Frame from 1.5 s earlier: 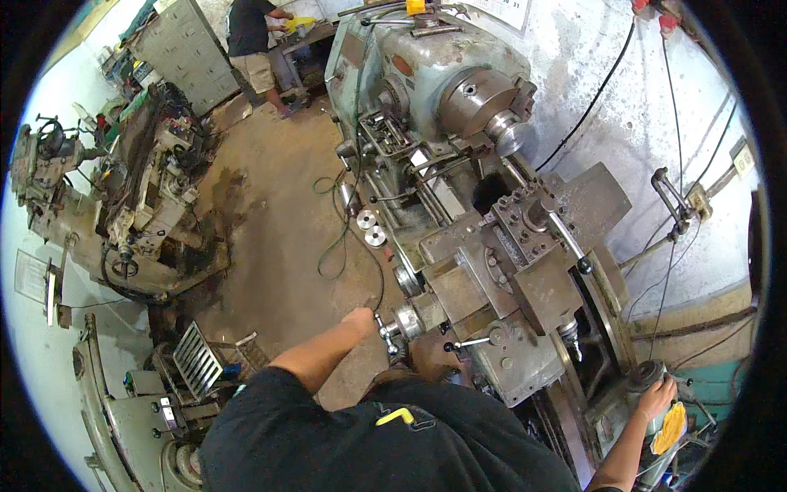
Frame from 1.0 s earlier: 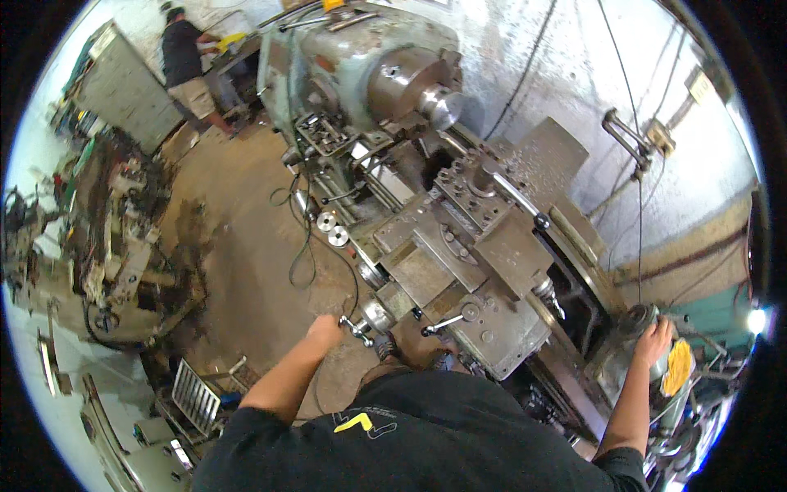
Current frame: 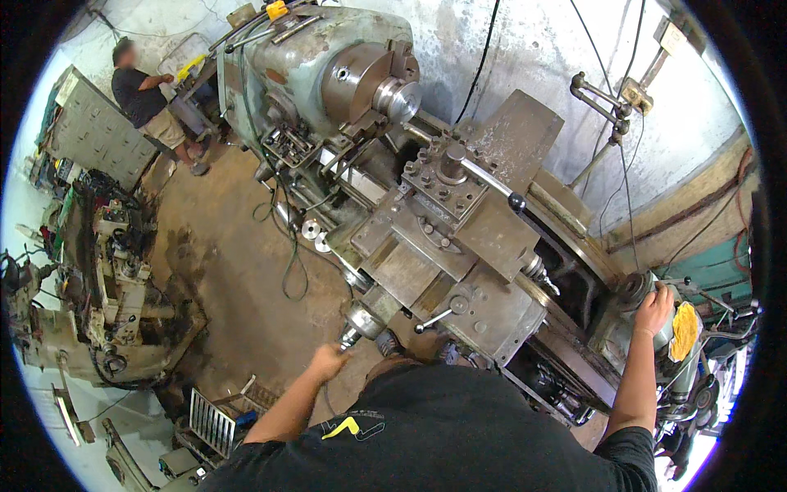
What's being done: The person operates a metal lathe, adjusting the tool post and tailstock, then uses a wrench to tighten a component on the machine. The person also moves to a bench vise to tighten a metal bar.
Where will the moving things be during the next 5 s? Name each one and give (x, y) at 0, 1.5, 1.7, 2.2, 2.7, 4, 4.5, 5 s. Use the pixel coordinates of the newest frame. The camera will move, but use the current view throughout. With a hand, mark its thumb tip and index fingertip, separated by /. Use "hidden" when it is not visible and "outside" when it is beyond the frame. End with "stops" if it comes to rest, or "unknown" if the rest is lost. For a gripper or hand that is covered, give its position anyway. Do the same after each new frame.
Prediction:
left hand: (348, 353)/(342, 354) (360, 352)/(356, 351) (336, 332)/(336, 331) (341, 336)/(338, 334) (344, 337)/(340, 337) (349, 341)/(344, 341) stops
right hand: (654, 293)/(659, 283) (629, 289)/(640, 276) (553, 284)/(571, 260) (552, 263)/(560, 255) stops

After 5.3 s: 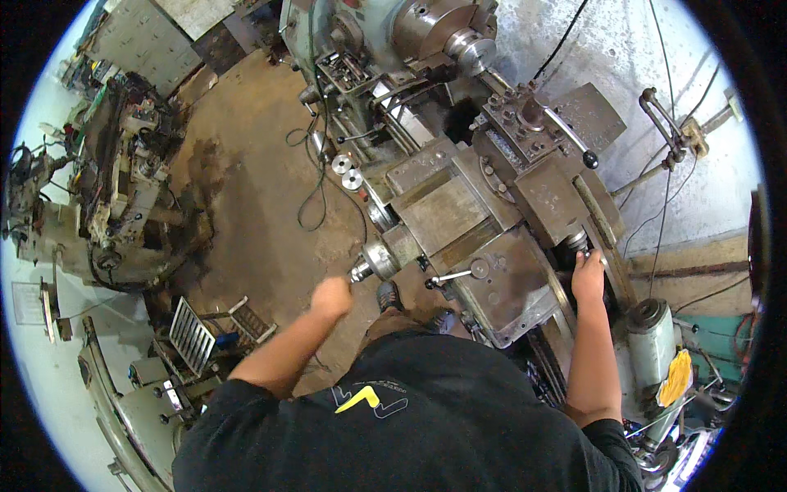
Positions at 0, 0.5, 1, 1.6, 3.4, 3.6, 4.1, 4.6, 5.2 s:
lathe carriage handwheel: (379, 214) (379, 214) (379, 214) hidden (375, 264) (382, 266) (360, 216) (356, 219) (366, 244)
left hand: (347, 286)/(344, 286) (352, 280)/(358, 279) (381, 276)/(381, 272) (382, 239)/(380, 233) (388, 283)/(387, 282) (385, 284)/(385, 281) (354, 231)/(349, 229) (349, 234)/(344, 229) (338, 266)/(341, 307)
right hand: (580, 254)/(593, 252) (583, 252)/(595, 251) (585, 268)/(599, 265) (589, 276)/(604, 275) (590, 281)/(606, 279) (592, 280)/(608, 280) (590, 283)/(608, 281) (585, 280)/(604, 277) (579, 278)/(599, 275)

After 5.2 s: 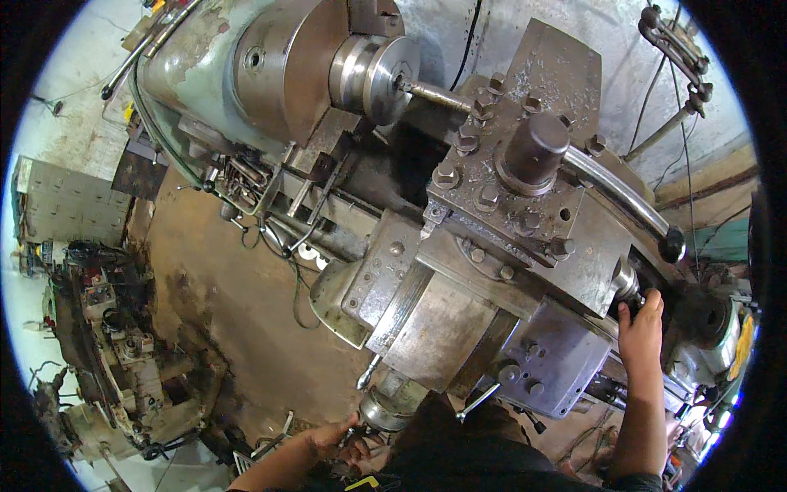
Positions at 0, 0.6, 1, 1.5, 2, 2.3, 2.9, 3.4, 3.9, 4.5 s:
lathe carriage handwheel: (369, 369) (365, 367) (360, 356) (333, 340) (371, 360) (366, 365) (354, 373) hidden hidden (366, 380)
left hand: (352, 413)/(377, 443) (359, 370)/(341, 340) (361, 368)/(342, 346) (331, 345)/(322, 334) (381, 378)/(378, 366) (368, 342)/(366, 333) (337, 386)/(340, 379) (336, 386)/(336, 377) (348, 379)/(348, 367) (359, 415)/(364, 399)
right hand: (628, 308)/(650, 291) (627, 309)/(652, 288) (625, 311)/(652, 289) (627, 313)/(653, 290) (628, 314)/(654, 291) (633, 316)/(658, 293) (618, 312)/(640, 292) (611, 327)/(631, 294) (611, 320)/(632, 292) (616, 307)/(639, 270)

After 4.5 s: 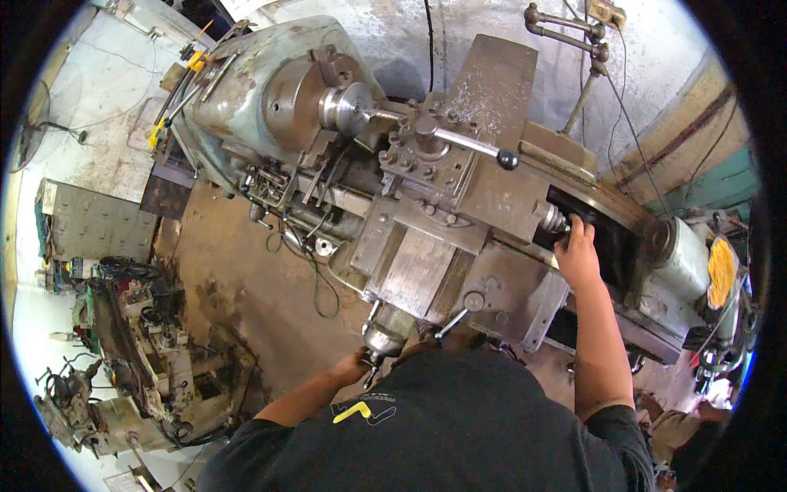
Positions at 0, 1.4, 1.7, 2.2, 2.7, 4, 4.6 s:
chrome cross-slide crank with dial: (375, 357) (383, 359) (373, 337) (375, 343) (378, 347) stops
left hand: (368, 366)/(373, 354) (368, 360)/(371, 356) (361, 335)/(361, 333) (358, 333)/(359, 336) (366, 339)/(368, 336) (360, 349)/(360, 352) (385, 356)/(385, 358)
right hand: (561, 246)/(577, 213) (537, 417)/(544, 408) (535, 442)/(537, 441) (548, 405)/(551, 396) (549, 408)/(553, 402) (536, 409)/(541, 402) (537, 415)/(542, 407)

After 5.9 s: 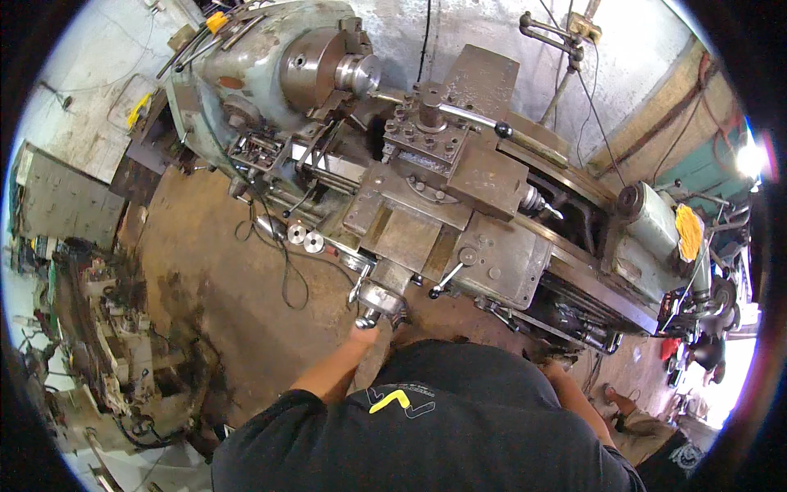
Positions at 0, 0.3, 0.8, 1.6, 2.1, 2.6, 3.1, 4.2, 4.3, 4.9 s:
left hand: (376, 322)/(371, 325) (360, 326)/(357, 329) (382, 323)/(377, 324) (361, 317)/(358, 319) (372, 318)/(369, 320) (361, 311)/(355, 309) (373, 318)/(371, 325) (361, 326)/(355, 322) (376, 325)/(371, 325) (364, 336)/(358, 334)
right hand: (532, 368)/(534, 360) (531, 358)/(533, 352) (540, 364)/(544, 354) (545, 353)/(549, 343) (546, 352)/(551, 343) (532, 353)/(535, 351) (522, 398)/(521, 395) (508, 381)/(509, 374) (507, 384)/(512, 377) (513, 401)/(516, 395)

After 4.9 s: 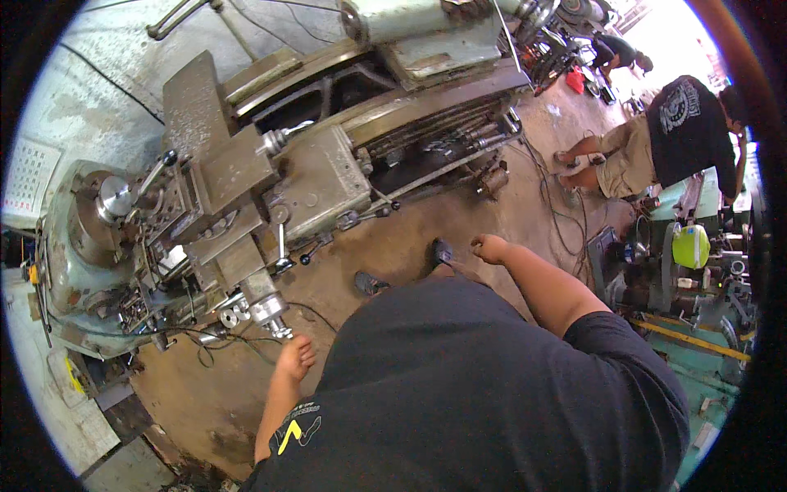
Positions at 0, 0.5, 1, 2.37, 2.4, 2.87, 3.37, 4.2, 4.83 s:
silver twist drill bit: hidden hidden hidden (430, 256) (431, 261) (431, 288) (430, 296) (405, 305) (449, 303)
thick dark drill bit: hidden hidden hidden hidden hidden hidden (454, 153) (550, 218) (540, 277)
left hand: (307, 339)/(302, 343) (301, 353)/(281, 362) (455, 352)/(445, 352) (453, 261)/(444, 261) (453, 267)/(445, 267) (456, 297)/(448, 295) (451, 309)/(442, 307) (412, 335)/(403, 329) (456, 312)/(447, 306)
right hand: (473, 254)/(472, 246) (512, 219)/(504, 214) (460, 151)/(454, 146) (454, 173)/(449, 169) (453, 162)/(449, 156) (444, 152)/(439, 149) (455, 154)/(447, 148) (541, 220)/(549, 212) (531, 304)/(529, 268)

